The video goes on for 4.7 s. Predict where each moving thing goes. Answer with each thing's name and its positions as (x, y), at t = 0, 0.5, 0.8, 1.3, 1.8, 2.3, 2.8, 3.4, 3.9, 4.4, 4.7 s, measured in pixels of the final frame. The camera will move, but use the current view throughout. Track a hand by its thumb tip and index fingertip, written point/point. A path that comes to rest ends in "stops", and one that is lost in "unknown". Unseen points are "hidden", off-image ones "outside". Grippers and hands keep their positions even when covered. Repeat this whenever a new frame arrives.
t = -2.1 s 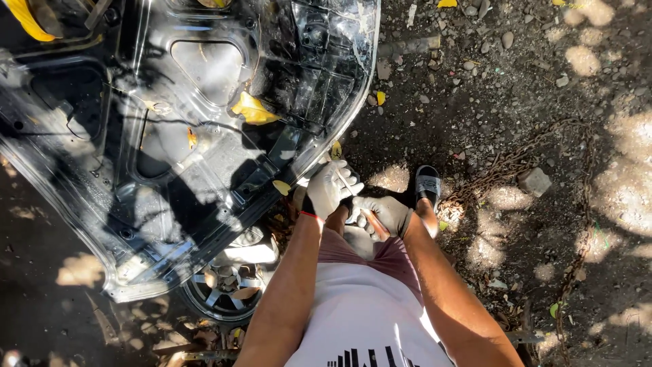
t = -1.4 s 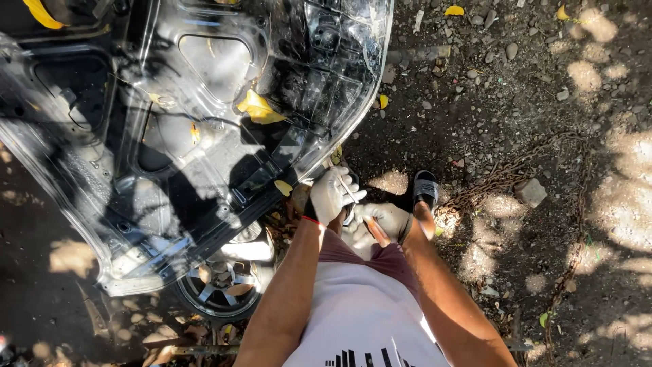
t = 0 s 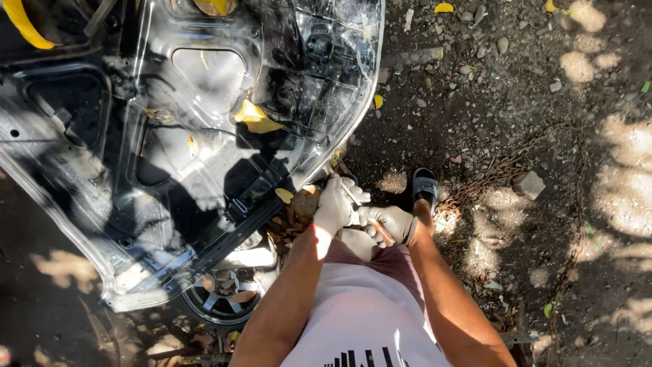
orange-handled screwdriver: (363, 210) (361, 213) (358, 213) (358, 212) (369, 205) (363, 195) (361, 195) stops
left hand: (342, 177)/(355, 183) (334, 173)/(346, 186) (333, 176)/(340, 184) (332, 172)/(341, 183) (343, 175)/(363, 181) (331, 168)/(343, 161) (331, 169)/(343, 164) (326, 165)/(336, 159) (302, 162)/(325, 156) (307, 160)/(332, 159) (308, 162)/(329, 156)
right hand: (364, 207)/(365, 224) (359, 214)/(355, 227) (352, 221)/(353, 229) (353, 204)/(356, 222) (382, 225)/(383, 222) (368, 204)/(371, 207) (379, 211)/(379, 214) (369, 203)/(365, 198) (361, 209)/(363, 211) (362, 215)/(370, 213) (386, 213)/(386, 201)

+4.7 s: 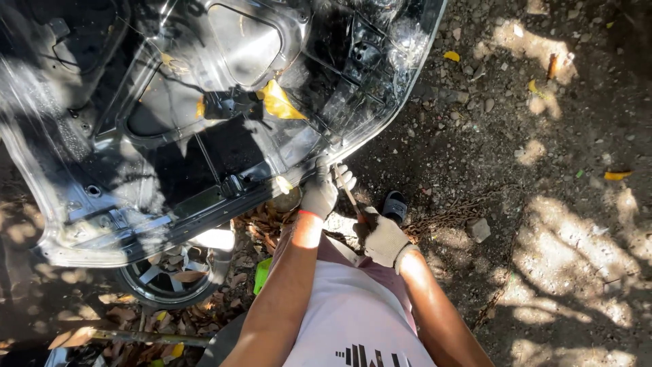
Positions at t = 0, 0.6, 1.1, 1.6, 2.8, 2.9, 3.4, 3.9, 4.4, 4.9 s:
orange-handled screwdriver: (354, 205) (345, 206) (330, 179) (323, 149) (366, 211) (363, 218) (350, 217) (348, 146) (358, 209) (359, 218)
left hand: (318, 161)/(335, 160) (324, 170)/(338, 168) (342, 182)/(337, 170) (343, 186)/(341, 176) (334, 172)/(345, 171) (329, 170)/(343, 170) (333, 172)/(340, 176) (326, 182)/(338, 179) (326, 180)/(343, 176) (343, 183)/(350, 183)
right hand: (378, 229)/(380, 217) (341, 226)/(348, 206) (322, 184)/(327, 194) (314, 150)/(312, 159) (378, 225)/(378, 236) (375, 212)/(369, 220) (340, 254)/(345, 220) (339, 128)/(338, 142) (369, 223)/(363, 210) (370, 237)/(362, 221)

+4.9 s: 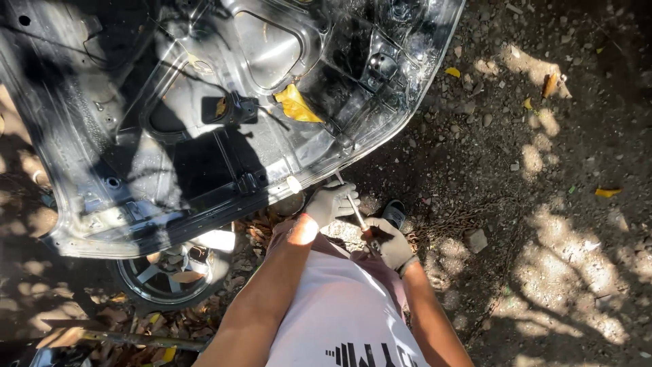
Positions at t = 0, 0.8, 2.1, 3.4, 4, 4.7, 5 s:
orange-handled screwdriver: (361, 221) (333, 140) (365, 221) (364, 217) (364, 217) (358, 212) (364, 209)
left hand: (346, 186)/(352, 187) (331, 195)/(337, 181) (341, 188)/(351, 182) (355, 186)/(361, 183) (353, 187)/(362, 186) (351, 186)/(356, 182) (352, 186)/(359, 182)
right hand: (371, 239)/(365, 223) (322, 143)/(324, 163) (373, 226)/(368, 224) (366, 218)/(361, 233) (365, 222)/(370, 229) (358, 222)/(359, 220) (365, 211)/(368, 215)

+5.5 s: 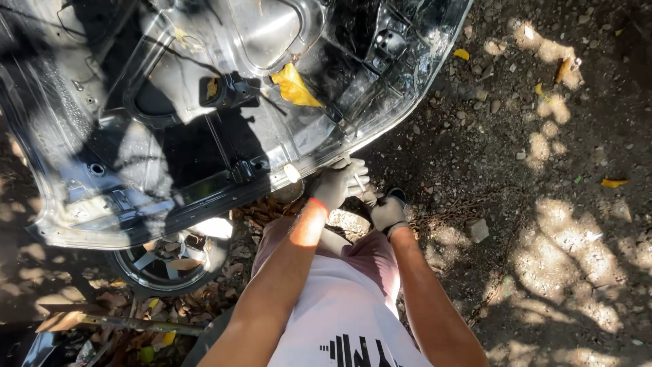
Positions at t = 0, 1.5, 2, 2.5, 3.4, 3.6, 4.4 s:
orange-handled screwdriver: (367, 193) (363, 134) (370, 189) (370, 210) (361, 203) (357, 203) (352, 201)
left hand: (353, 164)/(361, 162) (343, 174)/(347, 171) (346, 174)/(353, 171) (352, 178)/(353, 175) (346, 175)/(352, 171) (347, 172)/(352, 177) (324, 158)/(345, 165)
right hand: (372, 203)/(371, 203) (352, 140)/(352, 143) (360, 195)/(361, 187) (380, 214)/(376, 207) (363, 211)/(358, 212) (361, 204)/(357, 207) (353, 210)/(349, 217)

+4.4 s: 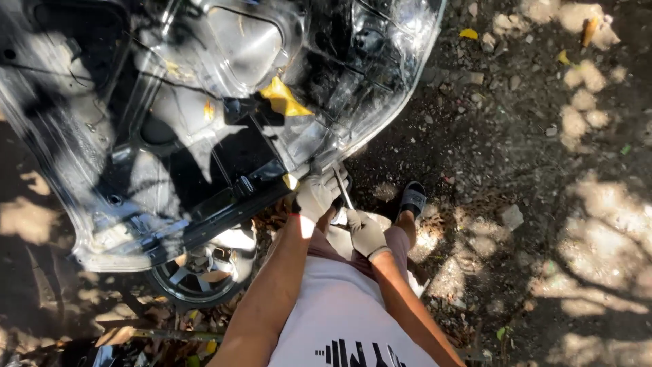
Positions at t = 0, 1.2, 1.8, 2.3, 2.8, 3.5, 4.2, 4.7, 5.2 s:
orange-handled screwdriver: (348, 204) (363, 227) (381, 226) (386, 226) (380, 225) (372, 221) (363, 212) stops
left hand: (315, 164)/(340, 168) (323, 181)/(332, 171) (369, 182)/(367, 170) (377, 179)/(375, 163) (381, 186)/(379, 175) (337, 176)/(347, 178) (340, 179)/(346, 180) (334, 179)/(345, 177) (348, 195)/(351, 185)
right hand: (349, 212)/(347, 220) (372, 232)/(370, 238) (387, 222)/(385, 249) (395, 231)/(389, 258) (388, 226)/(378, 241) (373, 223)/(366, 237) (358, 211)/(360, 217) (359, 208)/(362, 212) (369, 229)/(363, 220)

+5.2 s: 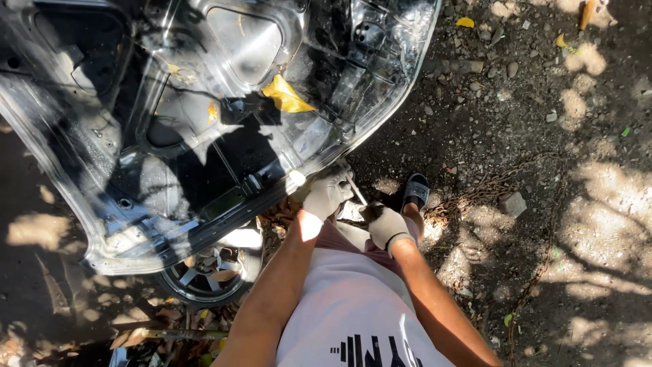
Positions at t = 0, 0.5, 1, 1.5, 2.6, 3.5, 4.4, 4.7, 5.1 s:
orange-handled screwdriver: (365, 203) (370, 208) (367, 210) (364, 204) (370, 205) (370, 194) (371, 189) (368, 192) (373, 188)
left hand: (349, 187)/(351, 177) (349, 159)/(344, 142) (341, 180)/(353, 169) (343, 164)/(350, 162) (349, 181)/(353, 170) (353, 183)/(355, 162) (351, 174)/(356, 162) (341, 165)/(353, 166) (346, 161)/(357, 163)
right hand: (372, 221)/(365, 212) (401, 209)/(377, 228) (408, 192)/(369, 200) (390, 198)/(362, 216) (375, 207)/(364, 222) (379, 212)/(380, 214) (375, 206)/(380, 198) (377, 212)/(380, 205) (373, 202)/(387, 207)

